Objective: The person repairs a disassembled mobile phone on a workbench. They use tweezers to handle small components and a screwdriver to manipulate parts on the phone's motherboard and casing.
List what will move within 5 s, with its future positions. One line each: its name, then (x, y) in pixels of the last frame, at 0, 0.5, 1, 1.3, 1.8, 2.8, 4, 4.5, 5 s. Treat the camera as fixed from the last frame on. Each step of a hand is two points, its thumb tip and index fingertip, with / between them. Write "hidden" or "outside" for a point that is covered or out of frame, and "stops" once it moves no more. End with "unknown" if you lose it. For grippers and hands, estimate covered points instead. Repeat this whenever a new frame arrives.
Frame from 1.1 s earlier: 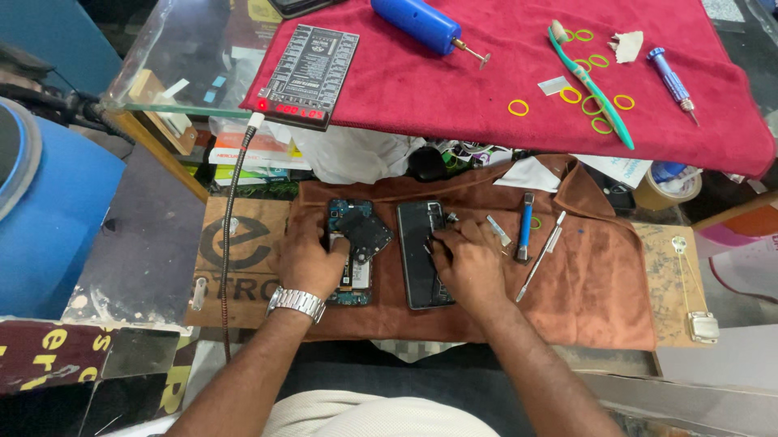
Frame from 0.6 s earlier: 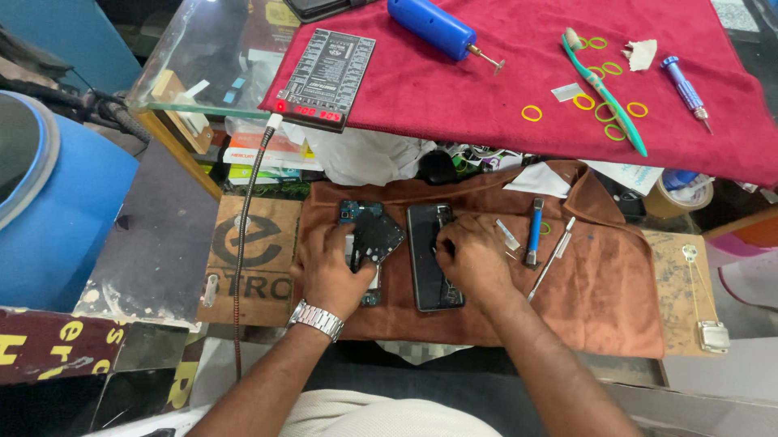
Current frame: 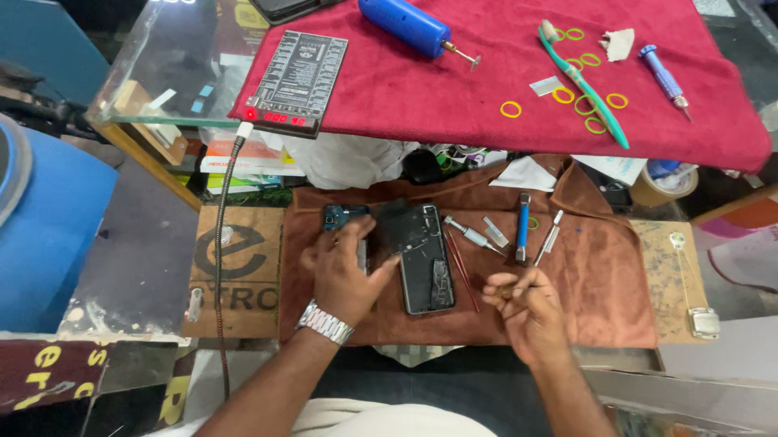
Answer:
opened phone with blue motherboard: (345, 249) (359, 259) (364, 255) (397, 295) (465, 378) (491, 384) stops
black plastic motherboard cover: (399, 226) (426, 235) stops
tiny flex cable component: (503, 291) (535, 329) (487, 332) (509, 346) (493, 394) (466, 389) (473, 391) stops
left hand: (395, 262)/(363, 216) (374, 253)/(326, 206) (382, 255)/(348, 222) (400, 275)/(396, 261) (448, 397)/(453, 324) (470, 414)/(480, 344) (474, 410)/(478, 346) (477, 406)/(479, 340) (479, 406)/(482, 339)
right hand: (520, 288)/(523, 289) (539, 326)/(543, 324) (501, 336)/(495, 326) (520, 351)/(510, 331) (525, 408)/(511, 396) (473, 397)/(479, 376) (481, 397)/(494, 376) (481, 399)/(494, 378) (481, 389)/(494, 376)

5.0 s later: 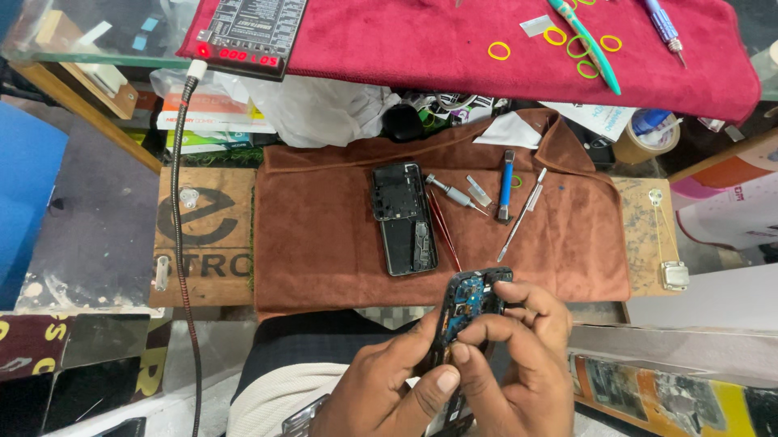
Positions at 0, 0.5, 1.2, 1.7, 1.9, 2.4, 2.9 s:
opened phone with blue motherboard: (463, 344) (465, 344) (478, 359) (440, 318) (437, 332) (412, 363) (398, 329)
left hand: (452, 365)/(455, 297) (452, 394)/(452, 302) (457, 413)/(468, 317) (418, 358)/(402, 266) (418, 350)/(393, 237) (403, 382)/(409, 344) (389, 269)/(407, 268)
right hand: (454, 348)/(468, 334) (459, 351)/(472, 340) (471, 361)/(531, 289) (427, 392)/(456, 280) (441, 413)/(445, 290) (473, 398)/(448, 366) (469, 260)/(474, 257)

